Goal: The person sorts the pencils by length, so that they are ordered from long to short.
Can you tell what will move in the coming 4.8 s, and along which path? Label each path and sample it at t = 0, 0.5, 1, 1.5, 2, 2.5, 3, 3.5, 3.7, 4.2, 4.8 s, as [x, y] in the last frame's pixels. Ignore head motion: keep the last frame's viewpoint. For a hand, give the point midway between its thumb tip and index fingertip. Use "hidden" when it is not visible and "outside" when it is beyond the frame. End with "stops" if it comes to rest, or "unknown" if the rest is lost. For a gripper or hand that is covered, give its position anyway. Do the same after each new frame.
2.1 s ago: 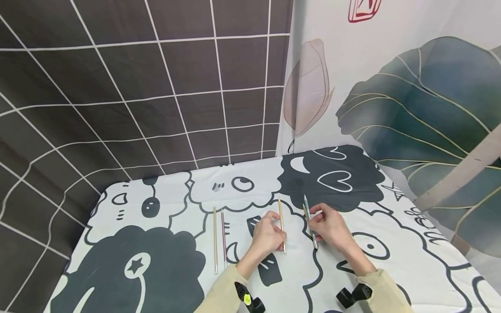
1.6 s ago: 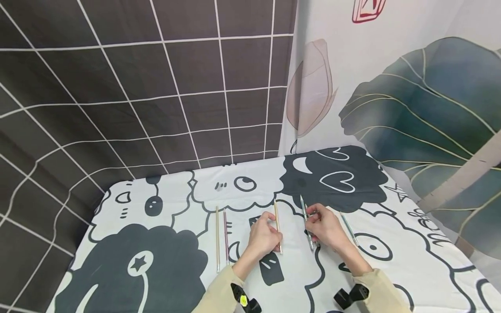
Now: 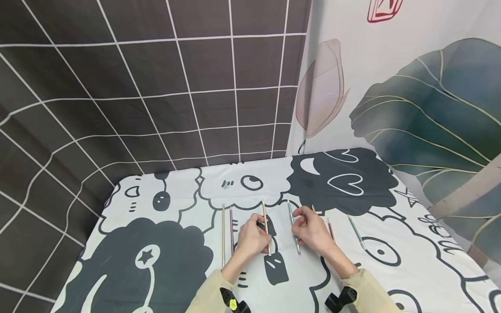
longer yellow pencil: [266, 229] [262, 229] [257, 231] [251, 231] [246, 231] [244, 232] [243, 233] stops
longer blue-green pencil: [294, 226] [288, 227] [286, 227] [281, 229] [277, 229] [273, 229] [270, 229] [270, 229] [270, 230] [263, 231] [256, 233]
left hand: [269, 232] [265, 233] [260, 235] [253, 233] [248, 233] [247, 236] [246, 237] stops
right hand: [299, 223] [293, 224] [291, 224] [286, 225] [281, 226] [278, 226] [274, 226] [274, 226] [273, 226] [268, 230] [260, 232]

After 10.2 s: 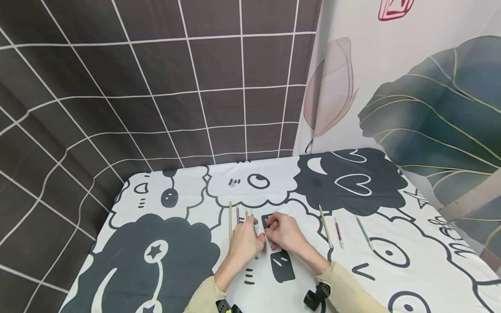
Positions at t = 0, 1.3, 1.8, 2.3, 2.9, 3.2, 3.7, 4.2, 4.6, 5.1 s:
left hand: [263, 230] [278, 226] [285, 227] [290, 226] [298, 226] [302, 227] [310, 226] [317, 226] [321, 224] [323, 224]
right hand: [270, 230] [293, 228] [302, 227] [312, 225] [330, 226] [335, 225] [342, 225] [350, 226] [353, 227] [358, 229]

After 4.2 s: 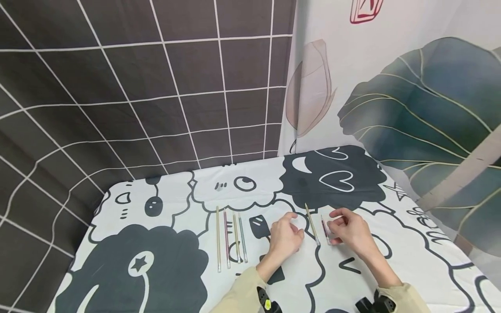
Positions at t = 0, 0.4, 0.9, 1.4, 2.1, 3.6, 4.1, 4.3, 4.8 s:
left hand: [303, 224] [307, 223] [309, 222] [313, 221] [315, 222] stops
right hand: [335, 222] [338, 223] [343, 224] [349, 223] [353, 223] [360, 220] stops

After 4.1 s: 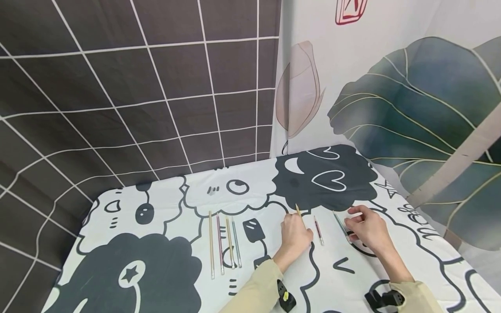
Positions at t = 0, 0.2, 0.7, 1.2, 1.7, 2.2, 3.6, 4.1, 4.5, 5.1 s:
shorter yellow pencil: [303, 223] [302, 223] [302, 223] [302, 224] [302, 225] [302, 225] [304, 229] [299, 228] [295, 228] [289, 228]
shorter green pencil: [343, 230] [343, 230] [343, 230] [342, 228] [342, 227] [342, 228] [343, 226] [337, 227] [329, 226] [316, 226]
left hand: [307, 228] [307, 229] [308, 227] [307, 229] [307, 229] [306, 232] [307, 229] [304, 228] [299, 227] [292, 227]
right hand: [354, 219] [354, 219] [354, 220] [350, 222] [348, 223] [348, 226] [349, 223] [342, 223] [335, 222] [324, 221]

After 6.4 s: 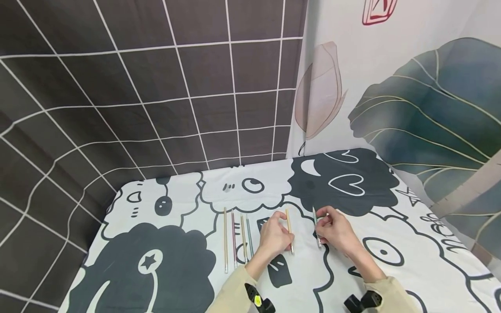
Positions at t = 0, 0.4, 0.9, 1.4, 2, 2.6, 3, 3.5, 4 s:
shorter yellow pencil: [290, 231] [282, 231] [275, 231] [267, 231] [263, 233] [259, 235] stops
shorter green pencil: [317, 227] [309, 228] [305, 227] [302, 228] [297, 230] [289, 231] [281, 232] [276, 231] [276, 231]
left hand: [293, 229] [286, 230] [278, 228] [270, 229] [265, 232] [261, 235] [259, 237] stops
right hand: [322, 224] [314, 224] [310, 224] [307, 224] [303, 225] [295, 228] [287, 228] [282, 230] [282, 230]

